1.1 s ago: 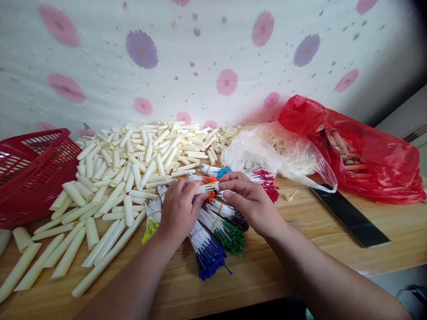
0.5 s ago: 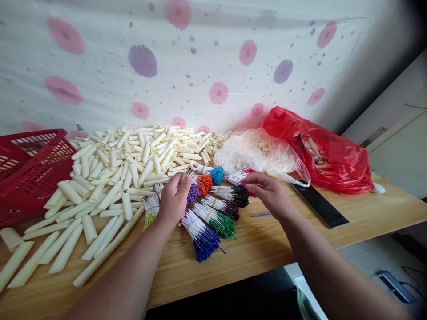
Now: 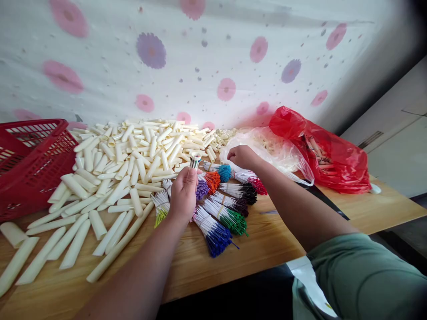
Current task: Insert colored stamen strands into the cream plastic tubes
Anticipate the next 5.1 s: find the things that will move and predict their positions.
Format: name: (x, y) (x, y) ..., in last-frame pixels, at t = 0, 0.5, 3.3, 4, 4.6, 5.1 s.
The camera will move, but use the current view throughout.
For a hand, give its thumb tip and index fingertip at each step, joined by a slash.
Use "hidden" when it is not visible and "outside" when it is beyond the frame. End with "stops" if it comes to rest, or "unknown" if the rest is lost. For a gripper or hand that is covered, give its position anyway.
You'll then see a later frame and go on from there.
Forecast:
cream tube with multicolored strands: (194, 165) (201, 165) (205, 173) (197, 175) (191, 176) (189, 176)
left hand: (193, 169)/(201, 174) (200, 170)/(207, 178) (201, 178)/(209, 181) unknown
right hand: (236, 157)/(232, 159) (237, 165)/(238, 161) (261, 143)/(263, 143) (213, 188)/(214, 189) (222, 183)/(219, 177) (217, 179)/(213, 179)

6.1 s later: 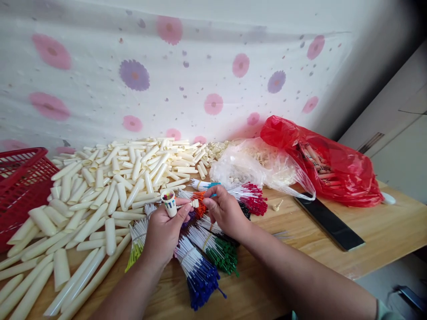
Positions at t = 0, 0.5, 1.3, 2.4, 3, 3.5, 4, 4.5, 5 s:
left hand: (191, 204)/(188, 202) (191, 203)/(188, 201) (193, 207)/(191, 204) (194, 206)/(189, 203) (195, 207)/(192, 205) (195, 208)/(191, 206) (195, 207)/(192, 205) (196, 208)/(193, 206) (196, 207)/(197, 208)
right hand: (203, 200)/(204, 200) (202, 202)/(199, 193) (201, 207)/(204, 208) (204, 203)/(204, 209) (203, 204)/(207, 214) (202, 205)/(205, 212) (203, 204)/(204, 211) (202, 205)/(207, 213) (206, 204)/(204, 207)

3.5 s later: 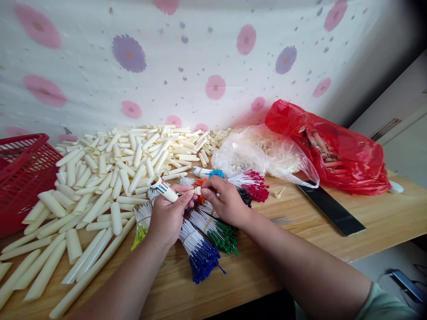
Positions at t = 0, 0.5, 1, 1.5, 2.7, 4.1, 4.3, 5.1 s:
cream tube with multicolored strands: (165, 190) (166, 190) (167, 191) (174, 188) (191, 210) (200, 204) (201, 199) (197, 194)
small cream cap with stem: (197, 191) (197, 191) (198, 192) (200, 189) (222, 229) (205, 197) (204, 187) (199, 180)
left hand: (195, 193)/(192, 191) (195, 192)/(192, 190) (196, 193)/(193, 192) (196, 192)/(197, 193) (198, 199)/(203, 196) (206, 202)/(203, 203) (212, 202)/(212, 196) (214, 200)/(209, 209)
right hand: (202, 190)/(206, 197) (203, 189)/(205, 196) (203, 190)/(208, 198) (207, 189)/(204, 192) (236, 250)/(229, 222) (207, 196)/(206, 201) (208, 188)/(209, 192) (202, 199)/(200, 174)

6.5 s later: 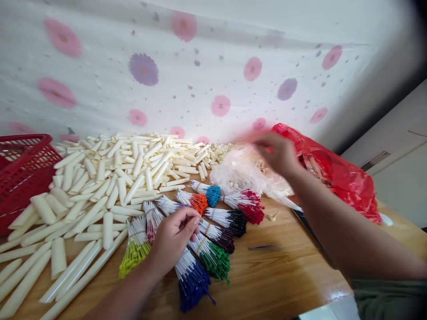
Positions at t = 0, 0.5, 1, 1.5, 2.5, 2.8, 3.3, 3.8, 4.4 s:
slotted cream plastic tube: hidden hidden (182, 207) (177, 204) (193, 215) (201, 219) (202, 223) (209, 233) (213, 234)
left hand: (198, 218)/(199, 221) (176, 204)/(177, 200) (187, 208)/(188, 208) (181, 205)/(183, 207) (197, 219)/(201, 204) (201, 223)/(206, 212) (206, 227)/(206, 223) (215, 241)/(214, 234) (214, 236)/(208, 227)
right hand: (259, 150)/(256, 148) (196, 176)/(198, 172) (196, 161)/(198, 159) (208, 167)/(211, 163) (207, 215)/(204, 212) (210, 222)/(208, 220) (213, 227)/(207, 212) (205, 234)/(195, 197) (218, 217)/(202, 190)

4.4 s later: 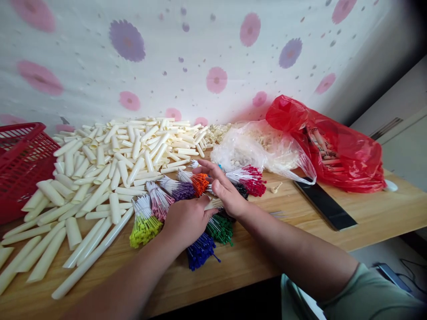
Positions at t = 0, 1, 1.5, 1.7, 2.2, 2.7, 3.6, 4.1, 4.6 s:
slotted cream plastic tube: (213, 204) (215, 208) (210, 200) (206, 197) (221, 215) (223, 218) (222, 217) (212, 210) (204, 201)
left hand: (215, 208)/(210, 202) (218, 214)/(209, 208) (213, 204)/(218, 211) (211, 202)/(208, 212) (222, 220)/(222, 223) (225, 227)/(226, 226) (226, 223)/(226, 222) (222, 215)/(220, 216) (209, 205)/(211, 203)
right hand: (215, 183)/(199, 163) (214, 175)/(196, 166) (218, 200)/(210, 196) (214, 197)/(209, 193) (197, 194)/(174, 174) (199, 195)/(181, 182) (189, 198)/(179, 181) (218, 210)/(209, 203) unknown

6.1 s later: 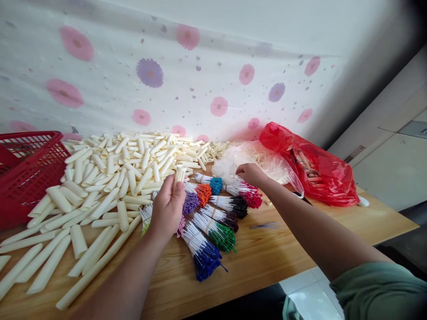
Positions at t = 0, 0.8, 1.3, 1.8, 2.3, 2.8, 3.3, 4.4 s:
slotted cream plastic tube: (179, 177) (115, 164) (135, 168) (147, 170) (157, 175) (200, 193) (190, 188) (204, 205)
yellow-tipped strand: hidden hidden hidden hidden hidden hidden (205, 194) (255, 206)
left hand: (181, 180)/(187, 180) (120, 166)/(134, 171) unknown
right hand: (241, 173)/(237, 175) (159, 245)/(165, 231) (158, 239)/(162, 235) (155, 224)/(160, 222) (169, 233)/(171, 231) (214, 206)/(214, 212) (213, 194)/(213, 193) (274, 217)/(268, 209)

